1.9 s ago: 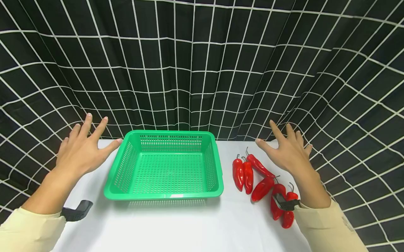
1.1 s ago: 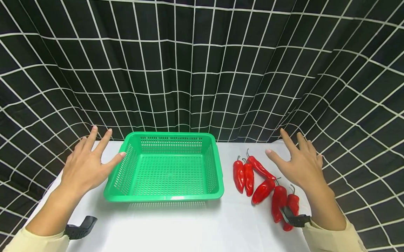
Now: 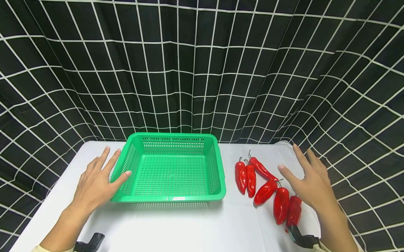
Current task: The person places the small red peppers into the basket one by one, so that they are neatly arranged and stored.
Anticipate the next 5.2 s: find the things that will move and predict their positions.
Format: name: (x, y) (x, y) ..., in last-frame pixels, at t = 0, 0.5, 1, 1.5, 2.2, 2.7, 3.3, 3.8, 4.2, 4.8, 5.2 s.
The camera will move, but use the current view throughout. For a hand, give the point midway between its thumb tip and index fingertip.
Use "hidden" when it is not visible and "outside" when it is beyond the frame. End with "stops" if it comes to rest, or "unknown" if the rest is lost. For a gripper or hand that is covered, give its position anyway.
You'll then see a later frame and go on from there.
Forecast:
left hand: (127, 161) (132, 168) (133, 175) (132, 181) (130, 185) stops
right hand: (294, 158) (302, 166) (305, 174) unknown

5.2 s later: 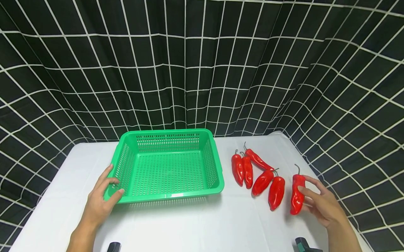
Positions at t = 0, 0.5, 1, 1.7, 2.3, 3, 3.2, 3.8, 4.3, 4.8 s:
red pepper: (297, 194) (287, 183) (271, 177) (229, 170) (203, 167) (179, 166) (173, 166) (155, 172) (149, 173) (140, 175)
right hand: (304, 181) (297, 167) (279, 161) (236, 153) (209, 151) (184, 152) (178, 153) (159, 159) (153, 160) (144, 164)

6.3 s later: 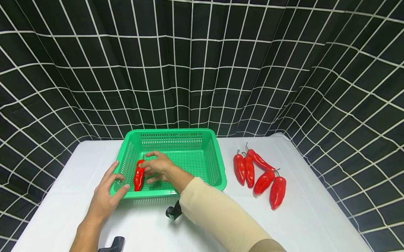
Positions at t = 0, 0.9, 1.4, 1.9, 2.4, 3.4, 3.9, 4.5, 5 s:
right hand: (145, 161) (158, 152) (170, 153) (188, 149) (203, 148) (247, 148) (271, 149) (291, 156) (299, 163)

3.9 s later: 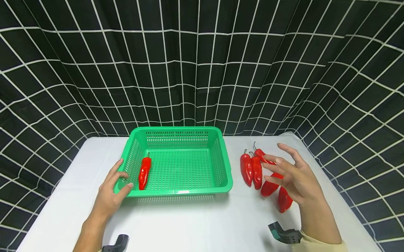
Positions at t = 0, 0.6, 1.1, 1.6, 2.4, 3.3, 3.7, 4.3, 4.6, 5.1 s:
red pepper: (285, 200) (285, 200) (285, 200) (285, 200) (285, 200) (287, 196) (290, 197) (300, 195) (300, 192) (300, 188)
right hand: (281, 150) (303, 158) (311, 166) (311, 173) (301, 182) (293, 184) (298, 184) (309, 182) (308, 179) (308, 174)

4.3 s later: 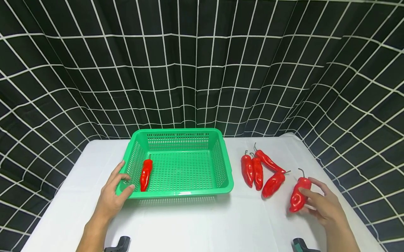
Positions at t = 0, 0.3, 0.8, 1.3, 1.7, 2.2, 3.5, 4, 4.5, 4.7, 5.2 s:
red pepper: (300, 195) (300, 191) (299, 187) (292, 183) (280, 179) (258, 175) (210, 168) (197, 168) (184, 167) (180, 168) (171, 170)
right hand: (310, 183) (309, 179) (309, 174) (303, 167) (289, 162) (266, 158) (216, 153) (202, 154) (189, 154) (184, 155) (173, 158)

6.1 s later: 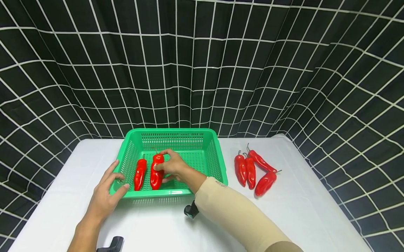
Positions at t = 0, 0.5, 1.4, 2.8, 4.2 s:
right hand: (159, 161) (155, 164) (156, 159) (178, 154) (230, 155)

